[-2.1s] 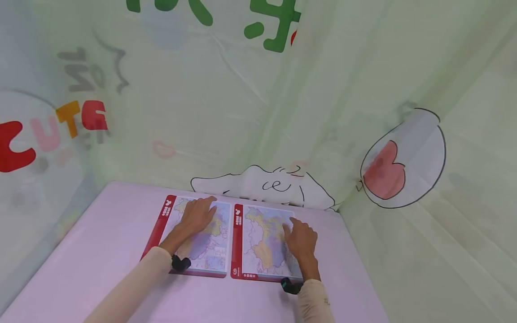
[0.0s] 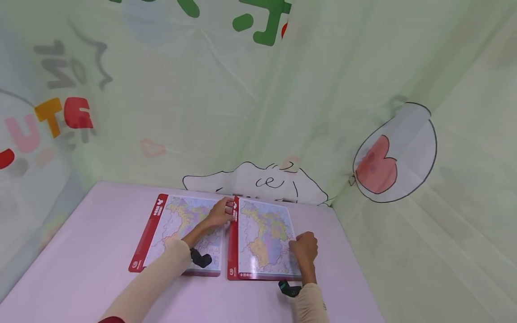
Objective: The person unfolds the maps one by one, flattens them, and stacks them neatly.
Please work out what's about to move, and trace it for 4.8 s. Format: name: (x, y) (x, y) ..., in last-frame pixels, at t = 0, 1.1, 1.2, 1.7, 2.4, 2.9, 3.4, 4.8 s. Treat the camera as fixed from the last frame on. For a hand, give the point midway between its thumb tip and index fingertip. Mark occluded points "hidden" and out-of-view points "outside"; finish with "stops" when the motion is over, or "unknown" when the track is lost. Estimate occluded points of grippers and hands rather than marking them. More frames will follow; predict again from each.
red-edged folding China map: (263, 239) (262, 234) (261, 233) (255, 229) (251, 225) (256, 223) (257, 222) (252, 232)
left hand: (247, 208) (244, 212) (242, 211) (234, 208) (220, 204) (211, 202) (200, 202) (183, 205)
right hand: (307, 240) (308, 240) (307, 239) (302, 230) (308, 227) (319, 225) (332, 227) (358, 242)

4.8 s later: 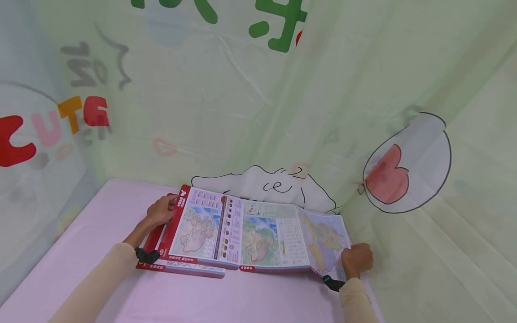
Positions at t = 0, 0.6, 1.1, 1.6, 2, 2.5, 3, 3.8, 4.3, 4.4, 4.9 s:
left hand: (191, 205) (188, 206) (187, 206) (188, 207) (184, 211) (185, 197) (184, 201) (182, 204) (181, 212) (181, 213) (181, 218)
right hand: (366, 251) (365, 252) (365, 252) (364, 252) (366, 255) (344, 227) (282, 236) (279, 239) stops

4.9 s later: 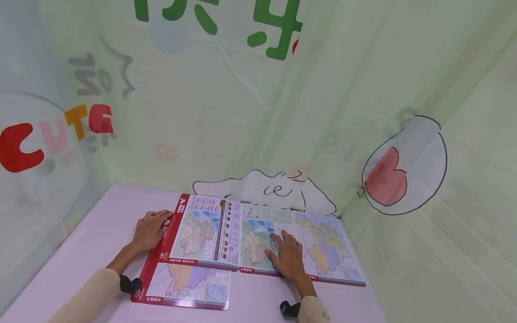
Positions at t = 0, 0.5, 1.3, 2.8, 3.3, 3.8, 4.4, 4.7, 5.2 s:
red-edged folding China map: (185, 273) (185, 272) (185, 272) (187, 268) (189, 274) (191, 282) (199, 292) (199, 299) (206, 274)
left hand: (183, 221) (166, 232) (162, 251) (161, 254) (162, 262) (161, 271) (157, 282) (152, 289) (170, 266)
right hand: (280, 242) (279, 239) (243, 274) (244, 267) (246, 271) (251, 282) (259, 290) (262, 295) (262, 275)

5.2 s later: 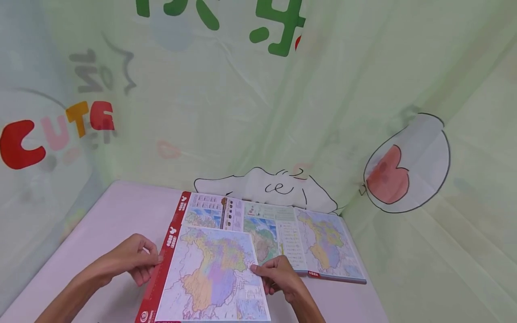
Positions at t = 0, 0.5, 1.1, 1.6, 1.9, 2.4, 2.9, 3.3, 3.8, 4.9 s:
red-edged folding China map: (208, 272) (215, 247) (221, 230) (221, 227) (222, 227) (230, 225) (248, 226) (259, 228) (264, 228) (263, 236)
left hand: (172, 264) (191, 239) (199, 223) (200, 220) (200, 221) (200, 221) (197, 220) (193, 219) (190, 218) (185, 219)
right hand: (265, 272) (268, 246) (269, 230) (269, 228) (269, 227) (281, 226) (302, 225) (322, 227) (349, 231) (367, 244)

